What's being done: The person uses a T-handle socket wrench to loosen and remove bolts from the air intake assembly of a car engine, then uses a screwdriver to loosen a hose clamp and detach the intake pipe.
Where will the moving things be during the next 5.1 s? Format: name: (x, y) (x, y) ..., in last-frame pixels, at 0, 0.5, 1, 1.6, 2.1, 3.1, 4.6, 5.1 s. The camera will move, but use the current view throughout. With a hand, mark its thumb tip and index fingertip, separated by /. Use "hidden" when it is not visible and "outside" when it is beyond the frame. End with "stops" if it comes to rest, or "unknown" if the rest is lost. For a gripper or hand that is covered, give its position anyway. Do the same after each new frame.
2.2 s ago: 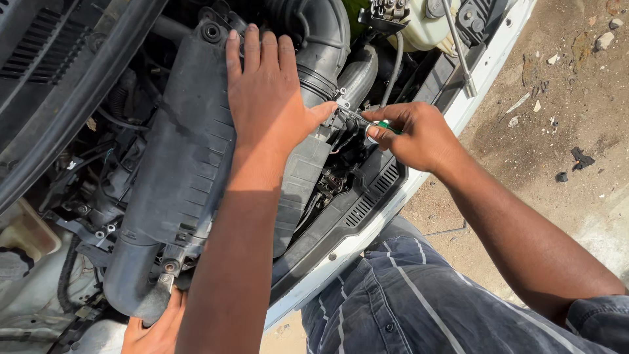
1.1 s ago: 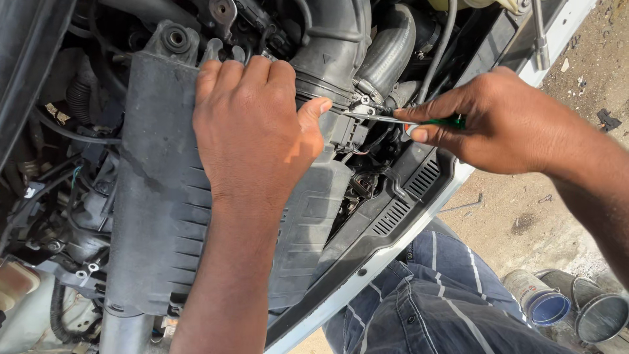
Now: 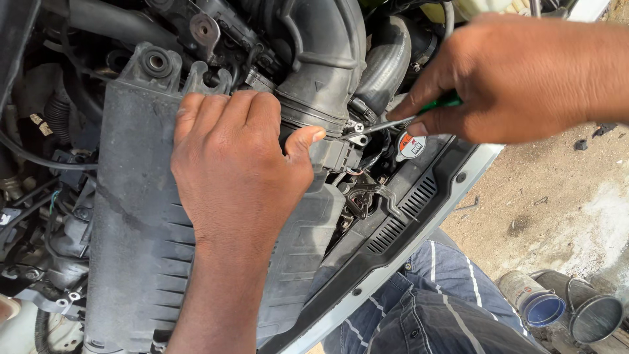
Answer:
green-handled screwdriver: (413, 116) (371, 204) (369, 199) (358, 219) (370, 219) (395, 186) (330, 236) (319, 235)
grey plastic air filter box: (189, 226) (192, 229) (209, 234) (210, 237) (206, 240) (189, 244) (201, 230) (201, 231)
left hand: (321, 131)/(270, 130) (321, 131)/(272, 129) (327, 147)/(282, 149) (325, 148)/(276, 161) (311, 144)/(282, 147) (304, 131)/(277, 123) (331, 166)/(270, 129) (325, 149)/(269, 118)
right hand: (422, 133)/(405, 117) (358, 218)/(365, 180) (360, 214)/(370, 183) (373, 217)/(360, 205) (371, 232)/(372, 202) (397, 206)/(396, 176) (327, 254)/(340, 215) (311, 247)/(328, 210)

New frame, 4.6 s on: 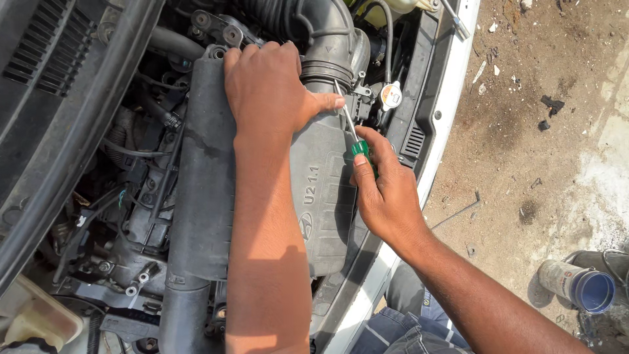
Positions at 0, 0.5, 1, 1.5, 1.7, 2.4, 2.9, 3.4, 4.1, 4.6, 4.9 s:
green-handled screwdriver: (358, 145) (349, 145) (331, 92) (336, 83) (335, 81) (332, 76) (343, 96) (340, 77) (350, 89) (341, 69) (333, 88)
grey plastic air filter box: (255, 177) (257, 171) (254, 151) (265, 148) (266, 149) (263, 149) (260, 160) (259, 151) (259, 144) stops
left hand: (343, 96)/(293, 78) (335, 84)/(291, 70) (290, 40)/(274, 40) (292, 27)/(286, 28) (289, 31)/(284, 31) (294, 33)/(279, 32) (314, 40)/(283, 37) (310, 35)/(277, 31) (310, 30)/(281, 23) stops
right hand: (359, 156)/(361, 129) (345, 158)/(350, 122) (327, 119)/(335, 97) (328, 103)/(336, 87) (327, 103)/(335, 87) (328, 104)/(336, 86) (342, 108)/(347, 89) (337, 95)/(341, 79) (345, 106)/(349, 84) (347, 105)/(350, 89) (329, 112)/(337, 99)

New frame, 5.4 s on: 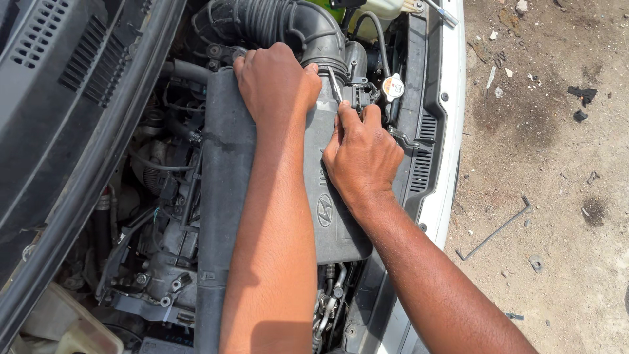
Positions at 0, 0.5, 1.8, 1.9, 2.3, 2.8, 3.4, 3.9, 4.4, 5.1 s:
green-handled screwdriver: (340, 101) (338, 101) (338, 131) (348, 132) (349, 118) (350, 115) (396, 54) (380, 130) (396, 118) (375, 125)
left hand: (315, 63)/(290, 70) (314, 64)/(288, 71) (322, 73)/(288, 78) (322, 76)/(289, 81) (311, 78)/(293, 78) (296, 85)/(292, 80) (308, 76)/(299, 76) (304, 73)/(288, 74) (307, 73)/(289, 74) (320, 74)/(289, 77)
right hand: (338, 122)/(343, 108) (335, 122)/(342, 108) (327, 134)/(330, 115) (330, 145)/(335, 119) (350, 145)/(347, 117) (346, 136)/(341, 115) (407, 61)/(402, 36) (386, 138)/(382, 125) (395, 126)/(392, 111) (376, 134)/(375, 116)

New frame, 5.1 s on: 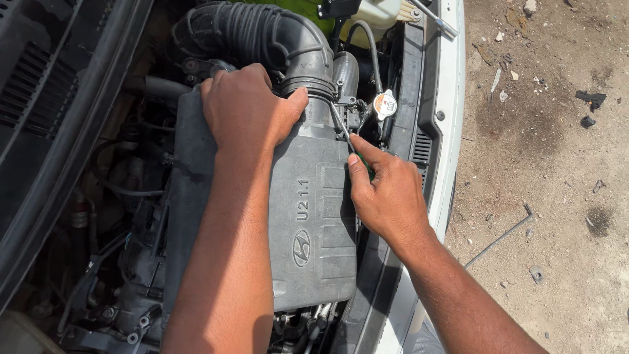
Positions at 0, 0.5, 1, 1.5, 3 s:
green-handled screwdriver: (353, 148) (349, 147) (346, 147) (340, 144) (384, 229)
grey plastic air filter box: (265, 205) (263, 205) (262, 204) (263, 208) (279, 218)
left hand: (299, 92)/(268, 94) (302, 92)/(271, 101) (295, 89)/(263, 93) (293, 90)/(263, 98) (223, 222)/(174, 239)
right hand: (353, 158)/(355, 137) (307, 154)/(315, 123) (336, 151)/(345, 137) (333, 151)/(342, 141) (361, 227)/(352, 209)

